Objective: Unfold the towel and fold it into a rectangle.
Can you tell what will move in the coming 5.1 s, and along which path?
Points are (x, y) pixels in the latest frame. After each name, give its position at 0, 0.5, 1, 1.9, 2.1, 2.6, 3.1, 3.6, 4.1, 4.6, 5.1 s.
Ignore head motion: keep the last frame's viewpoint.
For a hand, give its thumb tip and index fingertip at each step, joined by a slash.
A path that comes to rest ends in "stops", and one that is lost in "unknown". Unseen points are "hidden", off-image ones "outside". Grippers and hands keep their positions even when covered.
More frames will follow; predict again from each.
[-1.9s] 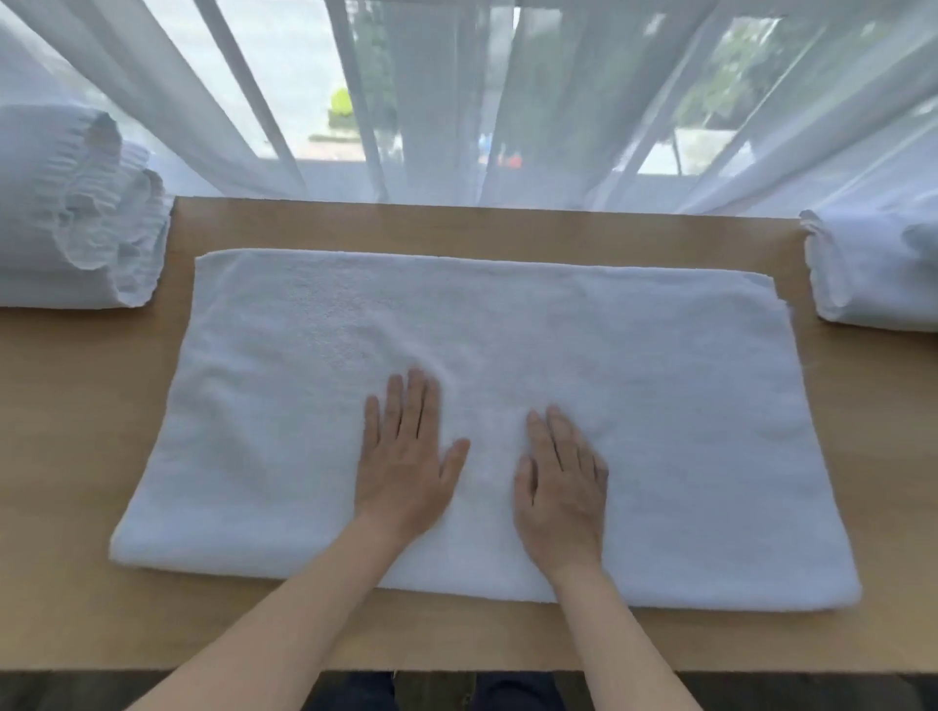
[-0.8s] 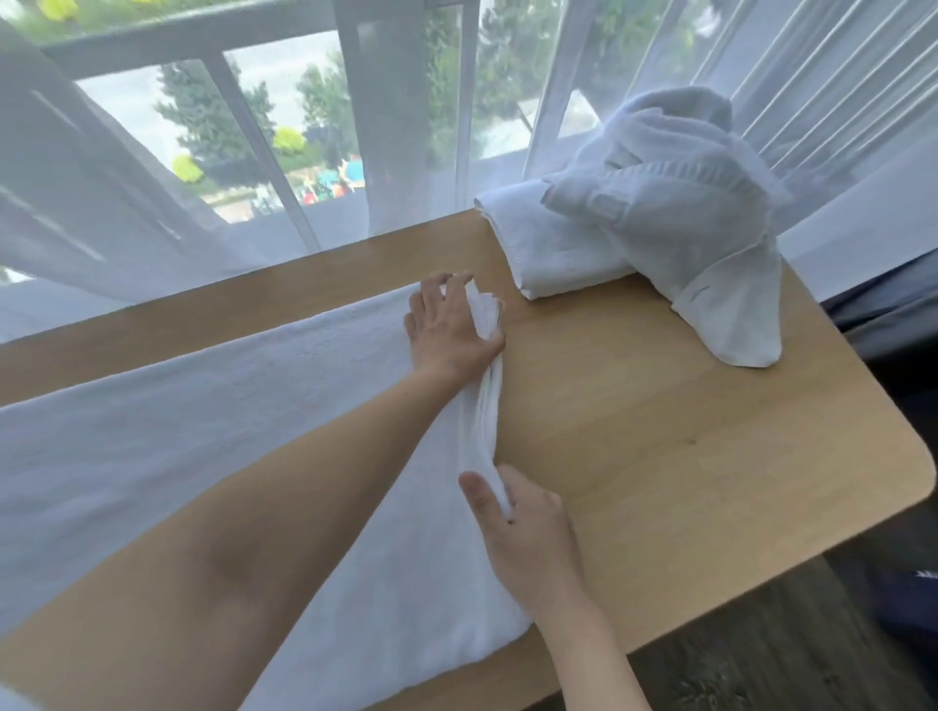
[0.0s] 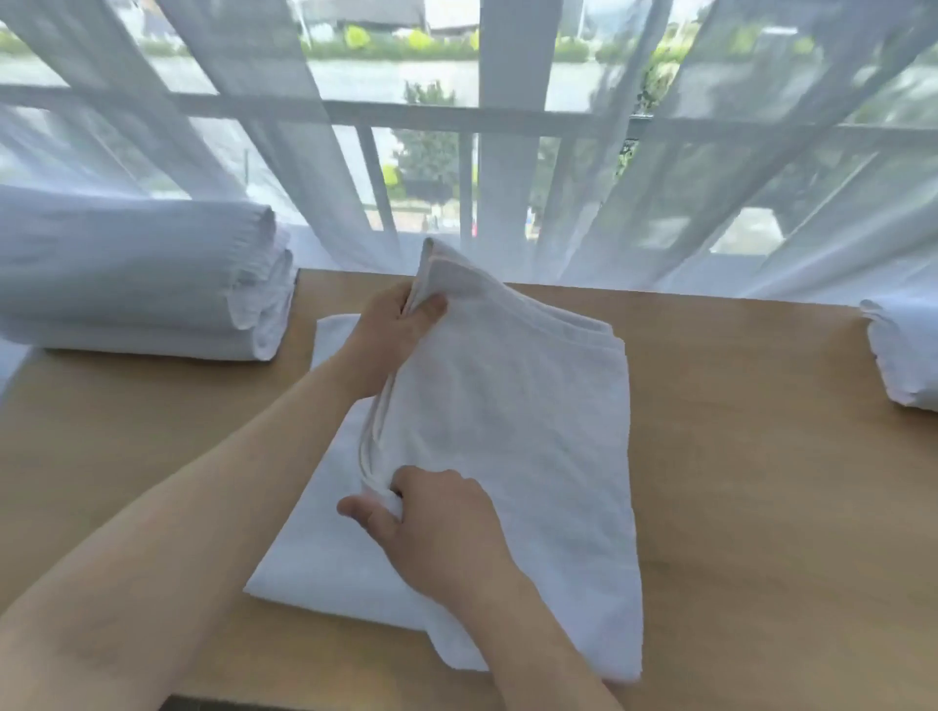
large white embossed towel: (491, 454) (460, 468) (449, 448) (471, 469) (461, 480) (469, 434) stops
left hand: (443, 295)/(449, 308) (320, 361)/(316, 360) (277, 526)/(265, 504) (315, 388)/(288, 364) (398, 480)/(382, 436) (413, 438)/(409, 390) (405, 433)/(408, 392) (405, 432)/(408, 393) (413, 442)/(421, 404) (426, 316)/(423, 287) (398, 454)/(389, 403)
right hand: (339, 496)/(411, 523) (247, 491)/(274, 517) (377, 473)/(360, 470) (441, 527)/(453, 486) (461, 493)/(452, 463) (511, 389)/(529, 348) (519, 349)/(535, 314) (543, 435)/(565, 395) (469, 486)/(487, 437) stops

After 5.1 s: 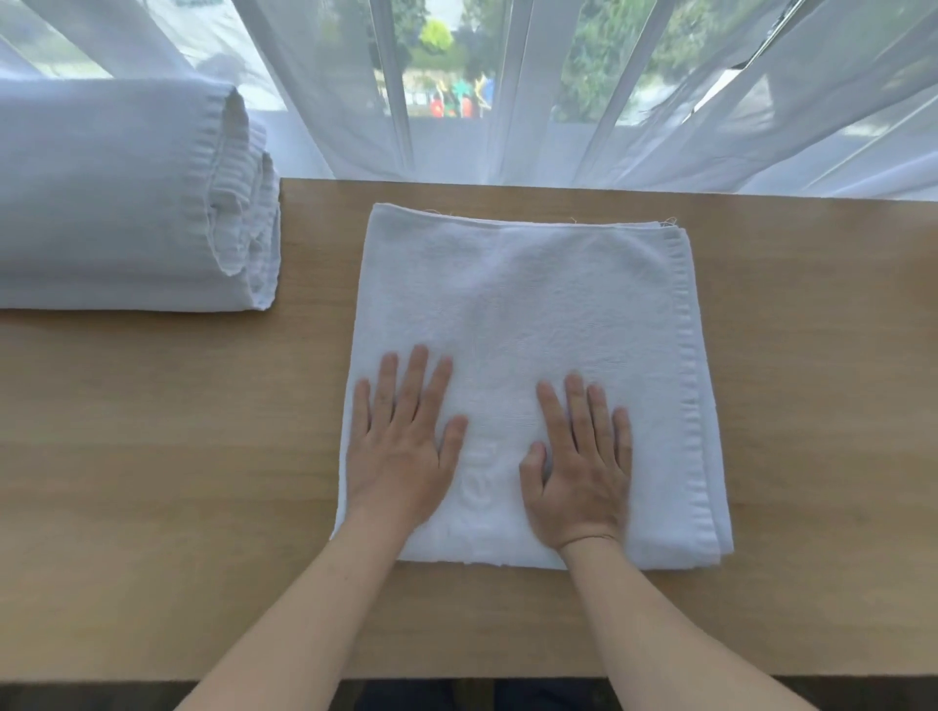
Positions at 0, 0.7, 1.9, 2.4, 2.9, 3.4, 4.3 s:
large white embossed towel: (531, 378) (531, 378) (532, 322) (530, 291) (542, 281) (542, 281) (508, 332)
left hand: (452, 416)/(434, 357) (409, 564)/(407, 478) (344, 239)/(374, 262) (383, 165)/(368, 205) (525, 216)/(518, 186) (451, 215)/(417, 173) (343, 216)/(366, 254)
right hand: (539, 446)/(555, 384) (536, 470)/(557, 414) (636, 328)/(637, 321) (582, 214)/(595, 222) (589, 197)/(589, 182) (642, 230)/(665, 194) (662, 262)/(637, 284)

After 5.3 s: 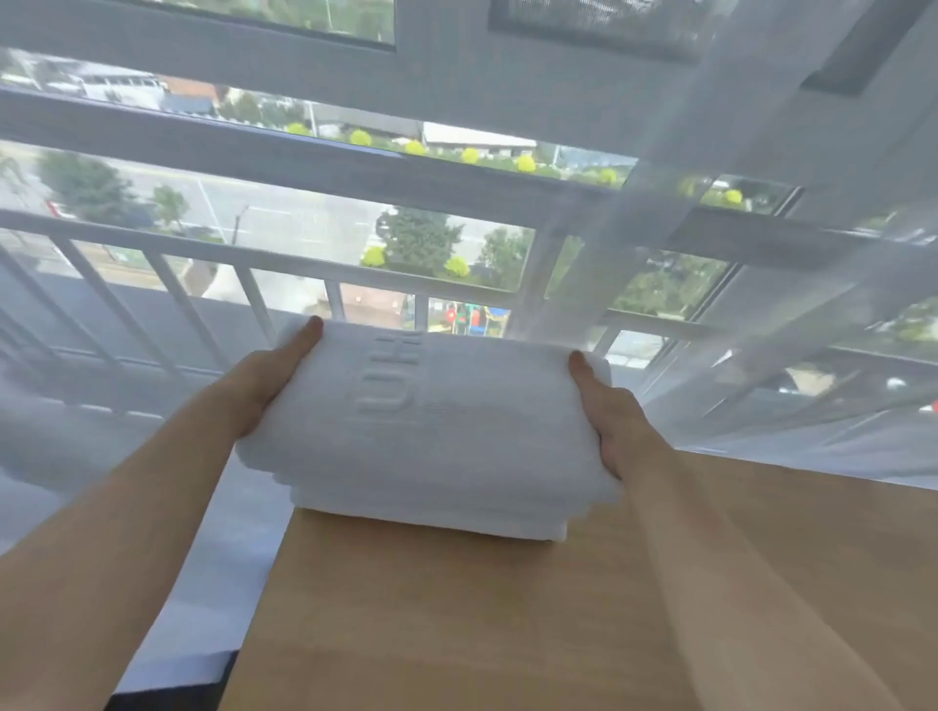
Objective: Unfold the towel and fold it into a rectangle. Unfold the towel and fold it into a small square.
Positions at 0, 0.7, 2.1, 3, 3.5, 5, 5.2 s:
left hand: (321, 311)/(321, 370) (433, 353)/(434, 335) (797, 661)/(751, 580) outside outside outside outside
right hand: (571, 348)/(567, 395) (494, 348)/(497, 334) (881, 667)/(864, 625) outside outside outside outside

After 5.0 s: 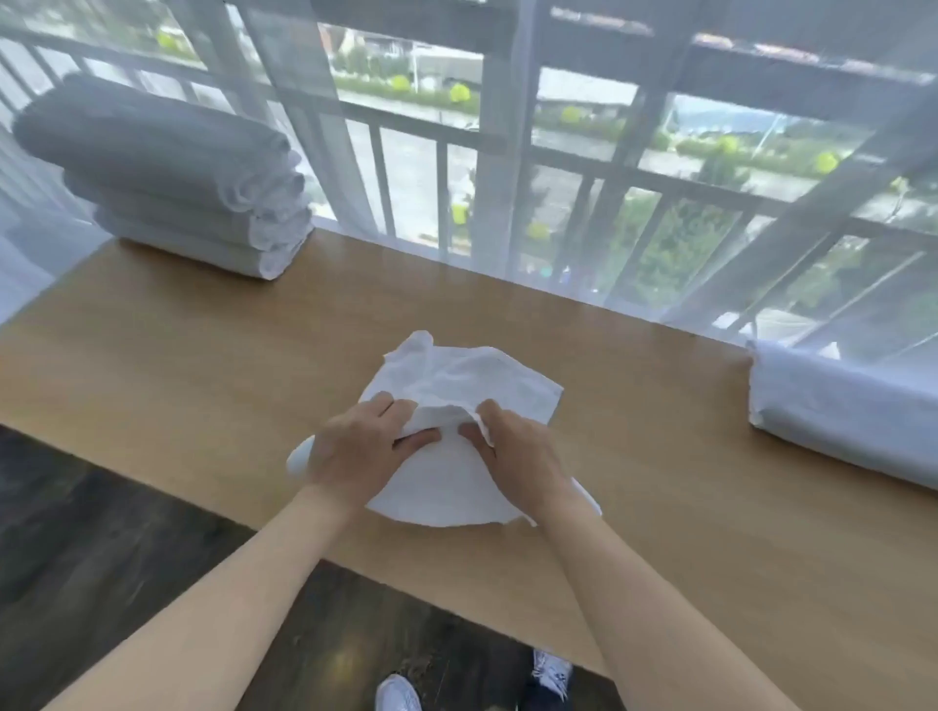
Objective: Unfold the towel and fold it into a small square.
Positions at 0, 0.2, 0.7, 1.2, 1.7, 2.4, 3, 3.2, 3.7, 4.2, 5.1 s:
small white hand towel: (451, 428) (415, 434) (435, 414) (414, 350) (378, 355) (411, 383) (426, 387) (446, 396) (473, 406) (487, 417) (439, 423)
left hand: (431, 427)/(401, 423) (356, 453)/(346, 466) (414, 397)/(427, 369) (419, 343)/(390, 321) (373, 368)/(385, 339) (396, 384)/(398, 339) (529, 428)/(546, 392) (555, 431)/(567, 393) (630, 446)/(640, 408) (624, 463)/(637, 418) (575, 407)/(572, 367)
right hand: (470, 422)/(492, 431) (425, 435)/(447, 438) (448, 386)/(460, 391) (402, 351)/(423, 339) (394, 373)/(412, 371) (557, 421)/(551, 422) (621, 445)/(651, 440) (680, 465)/(698, 466) (716, 468)/(716, 455) (723, 416)/(721, 436) (644, 429)/(659, 415)

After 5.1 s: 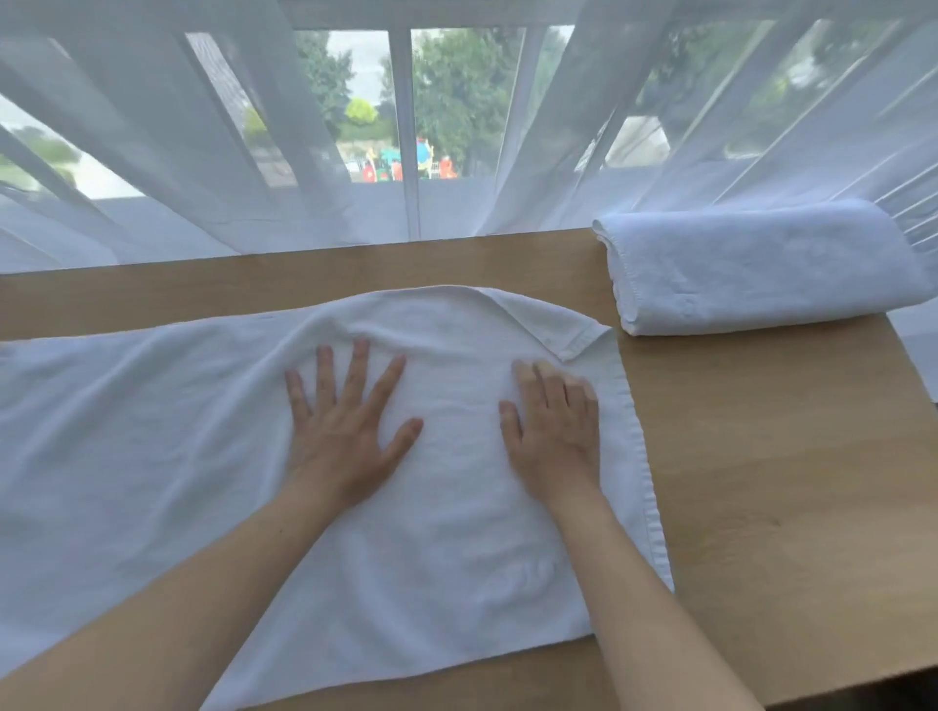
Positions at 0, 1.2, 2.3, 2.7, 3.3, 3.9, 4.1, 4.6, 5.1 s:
left hand: (413, 418)/(391, 355) (368, 487)/(355, 418) (367, 487)/(340, 416) (367, 487)/(344, 417) (366, 484)/(342, 416) (317, 499)/(321, 443) (203, 535)/(217, 472) (167, 463)/(154, 397) (151, 388)/(143, 340)
right hand: (510, 403)/(524, 368) (473, 477)/(511, 427) (369, 426)/(372, 373) (492, 304)/(509, 268) (470, 439)/(506, 390) (358, 549)/(399, 482) (238, 542)/(270, 475) stops

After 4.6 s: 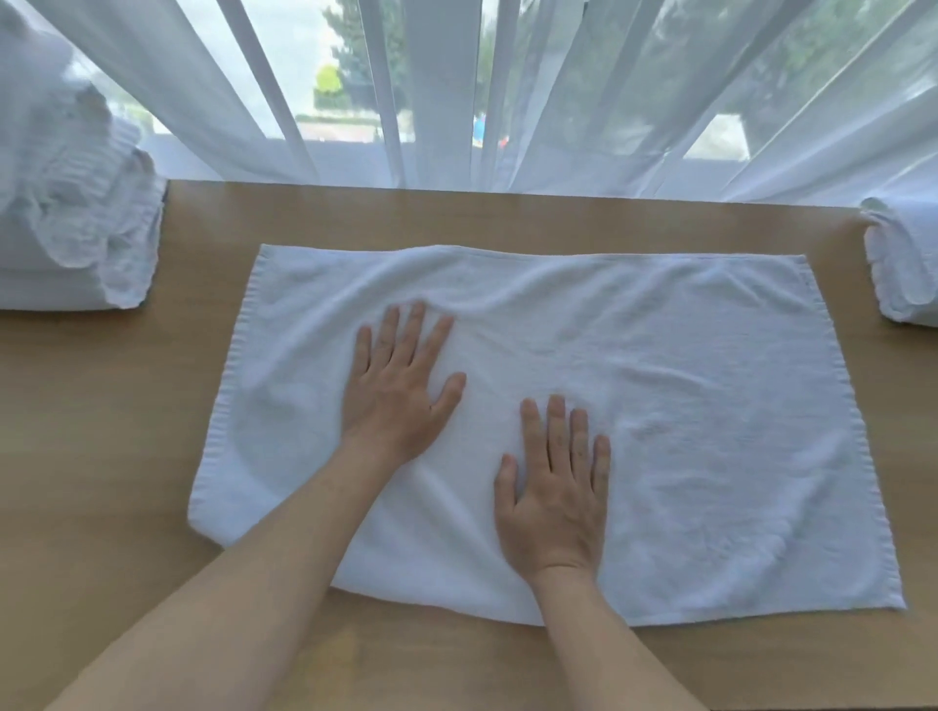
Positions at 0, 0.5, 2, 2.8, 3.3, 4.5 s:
left hand: (454, 375)/(438, 314) (444, 305)/(432, 260) (204, 553)/(182, 530) (434, 527)/(431, 463) (265, 374)/(223, 326) (358, 479)/(335, 419)

